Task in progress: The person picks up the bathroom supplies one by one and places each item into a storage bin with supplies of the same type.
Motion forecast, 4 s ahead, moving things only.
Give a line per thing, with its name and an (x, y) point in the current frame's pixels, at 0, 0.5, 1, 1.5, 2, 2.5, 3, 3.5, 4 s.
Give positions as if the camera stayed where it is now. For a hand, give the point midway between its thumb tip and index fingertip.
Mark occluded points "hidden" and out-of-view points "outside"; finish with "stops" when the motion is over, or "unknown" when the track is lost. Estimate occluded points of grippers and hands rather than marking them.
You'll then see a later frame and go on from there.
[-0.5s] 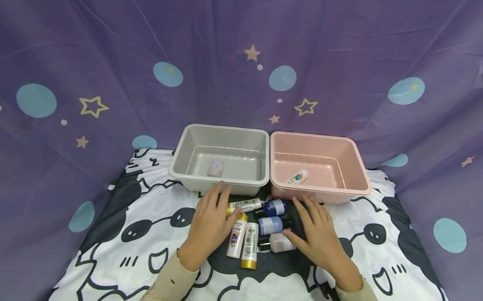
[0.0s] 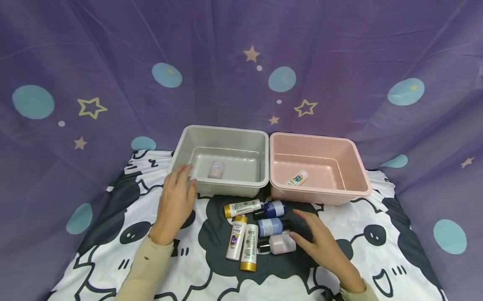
pale pink bottle with black cap: (278, 244) (278, 244) (278, 244) (279, 244) (282, 239) (283, 199) (258, 152) (232, 131) (229, 141)
left hand: (188, 173) (168, 167) stops
right hand: (285, 222) (284, 234) (284, 239) (286, 240) (291, 230) (294, 193) (267, 146) (238, 124) (231, 131)

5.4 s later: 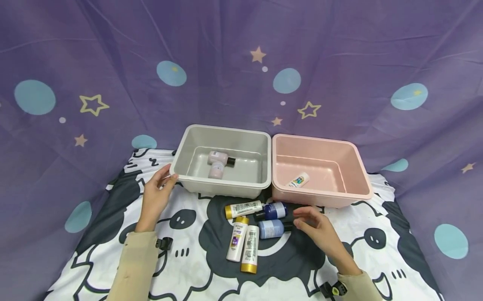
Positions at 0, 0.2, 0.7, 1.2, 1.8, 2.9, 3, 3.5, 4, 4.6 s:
light blue bottle with black cap: (273, 228) (273, 228) (274, 229) (273, 232) (274, 232) (269, 177) (264, 166) (238, 132) (229, 138) (244, 163)
right hand: (288, 216) (287, 220) (281, 223) (282, 226) (284, 224) (283, 169) (279, 157) (250, 124) (234, 129) (237, 127)

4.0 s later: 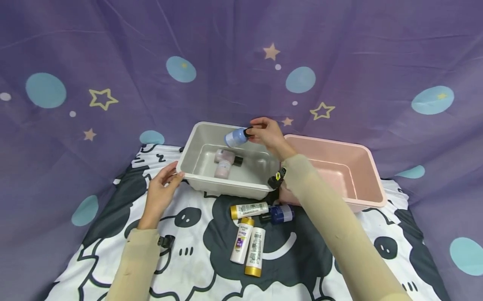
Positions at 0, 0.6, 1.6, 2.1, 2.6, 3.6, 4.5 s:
light blue bottle with black cap: (238, 137) (255, 169) stops
dark blue bottle with black cap: (280, 214) (280, 214) (280, 214) (280, 214) (280, 215) (282, 219) (285, 224)
right hand: (243, 128) (247, 126) (292, 184) (292, 210) (286, 210) (284, 216) (290, 221)

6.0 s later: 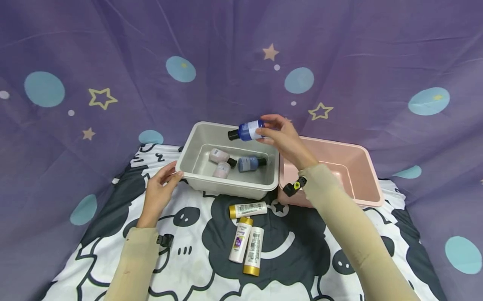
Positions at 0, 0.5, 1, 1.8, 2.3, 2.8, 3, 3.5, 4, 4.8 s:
dark blue bottle with black cap: (248, 131) (236, 136) (238, 158) stops
left hand: (174, 167) (174, 166) (174, 166) (173, 167) (174, 166) (173, 166) (174, 166) (172, 171) (198, 196) (229, 225)
right hand: (254, 126) (239, 128) (248, 124) (270, 153) (281, 173) (287, 189) (290, 193) (303, 199) (328, 198) (372, 197)

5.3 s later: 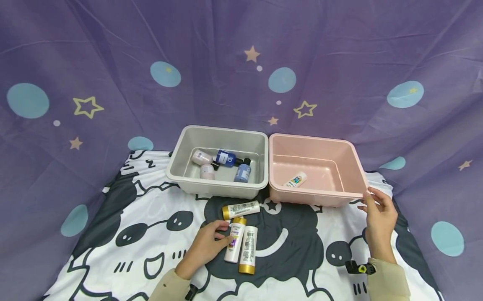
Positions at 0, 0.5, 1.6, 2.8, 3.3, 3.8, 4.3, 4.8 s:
white shampoo bottle with gold cap and purple label: (235, 240) (235, 240) (238, 240) (247, 231) (254, 227) (260, 223) (268, 217) (282, 202)
left hand: (226, 230) (229, 233) (233, 232) (243, 222) (248, 217) (255, 213) (263, 206) (276, 193)

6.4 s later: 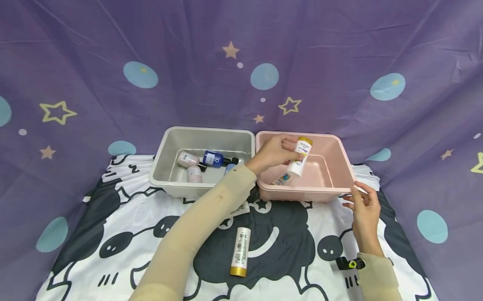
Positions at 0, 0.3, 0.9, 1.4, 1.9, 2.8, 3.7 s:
white shampoo bottle with gold cap and purple label: (300, 156) (304, 150) (301, 146) (314, 180) stops
left hand: (295, 149) (299, 144) (295, 140) (289, 137) (277, 145) (253, 185) (231, 219)

